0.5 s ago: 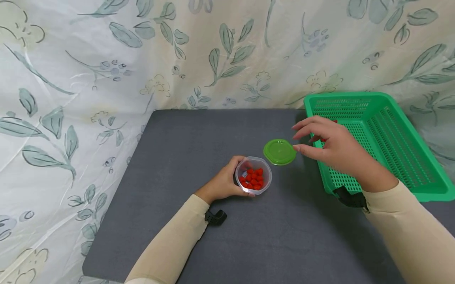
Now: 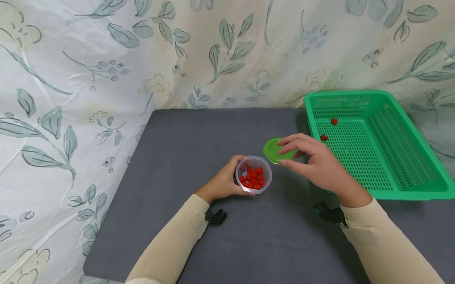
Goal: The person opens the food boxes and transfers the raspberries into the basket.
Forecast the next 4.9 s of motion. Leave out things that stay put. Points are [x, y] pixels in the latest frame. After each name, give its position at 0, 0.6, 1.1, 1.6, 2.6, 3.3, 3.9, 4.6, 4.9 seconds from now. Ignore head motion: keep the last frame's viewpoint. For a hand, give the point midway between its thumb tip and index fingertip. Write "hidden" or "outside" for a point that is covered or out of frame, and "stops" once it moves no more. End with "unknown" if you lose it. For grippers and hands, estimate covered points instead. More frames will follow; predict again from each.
red raspberry: hidden hidden hidden hidden hidden [266, 161] [275, 158] [304, 140] [316, 133]
right hand: [283, 161] [272, 165] [262, 171] [260, 172] [260, 172] [264, 164] [275, 160] [303, 143] [316, 135]

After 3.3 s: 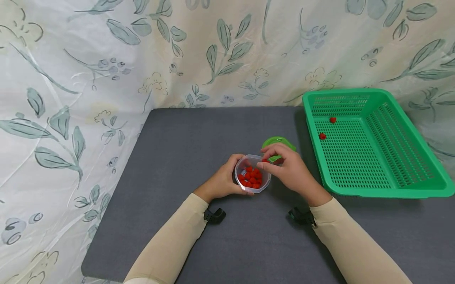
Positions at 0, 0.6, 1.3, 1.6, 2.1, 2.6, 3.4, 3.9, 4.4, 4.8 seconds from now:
red raspberry: [264, 160] [274, 157] [302, 138] [315, 131] [327, 116] [331, 106] [328, 113] [321, 127] hidden hidden
right hand: [263, 163] [274, 159] [301, 141] [314, 133] [327, 118] [331, 107] [331, 110] [334, 110] [332, 106] [336, 108]

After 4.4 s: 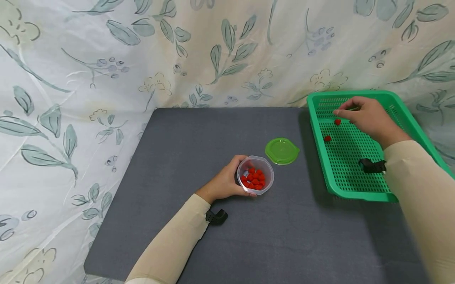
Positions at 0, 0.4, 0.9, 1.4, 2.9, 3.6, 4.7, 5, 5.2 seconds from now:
right hand: [339, 110] [344, 113] [335, 118] [318, 125] [264, 173] [257, 177] stops

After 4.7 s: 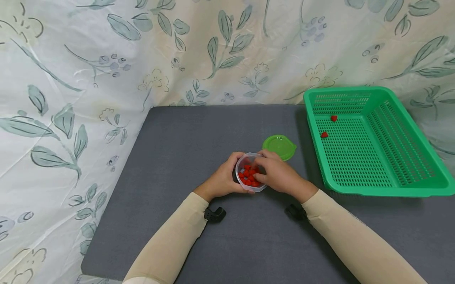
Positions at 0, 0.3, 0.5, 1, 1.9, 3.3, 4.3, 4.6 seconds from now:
red raspberry: hidden [253, 170] [254, 169] [259, 165] [267, 157] [308, 121] [330, 109] [331, 109]
right hand: [256, 175] [256, 174] [257, 173] [263, 169] [269, 161] [313, 125] [332, 110] [332, 110]

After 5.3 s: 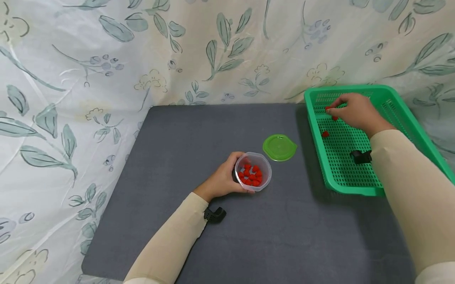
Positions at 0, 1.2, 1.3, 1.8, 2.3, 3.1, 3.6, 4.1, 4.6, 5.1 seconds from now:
red raspberry: [328, 109] [320, 124] stops
right hand: [332, 110] [339, 106] [341, 106] [340, 106] [330, 110] [321, 122] [310, 133] [288, 148] [269, 162] [263, 170]

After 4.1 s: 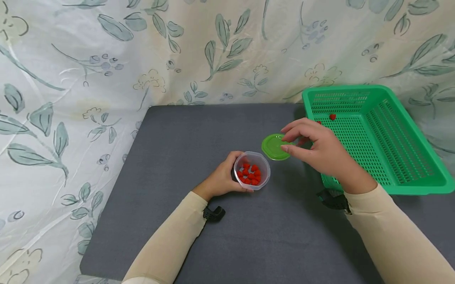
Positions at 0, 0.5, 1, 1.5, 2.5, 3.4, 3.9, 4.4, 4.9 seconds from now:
red raspberry: hidden hidden hidden hidden hidden [255, 167] [271, 152] [301, 132] [319, 113]
right hand: [286, 147] [268, 162] [262, 170] [255, 175] [253, 177] [258, 170] [273, 156] [305, 133] [325, 114]

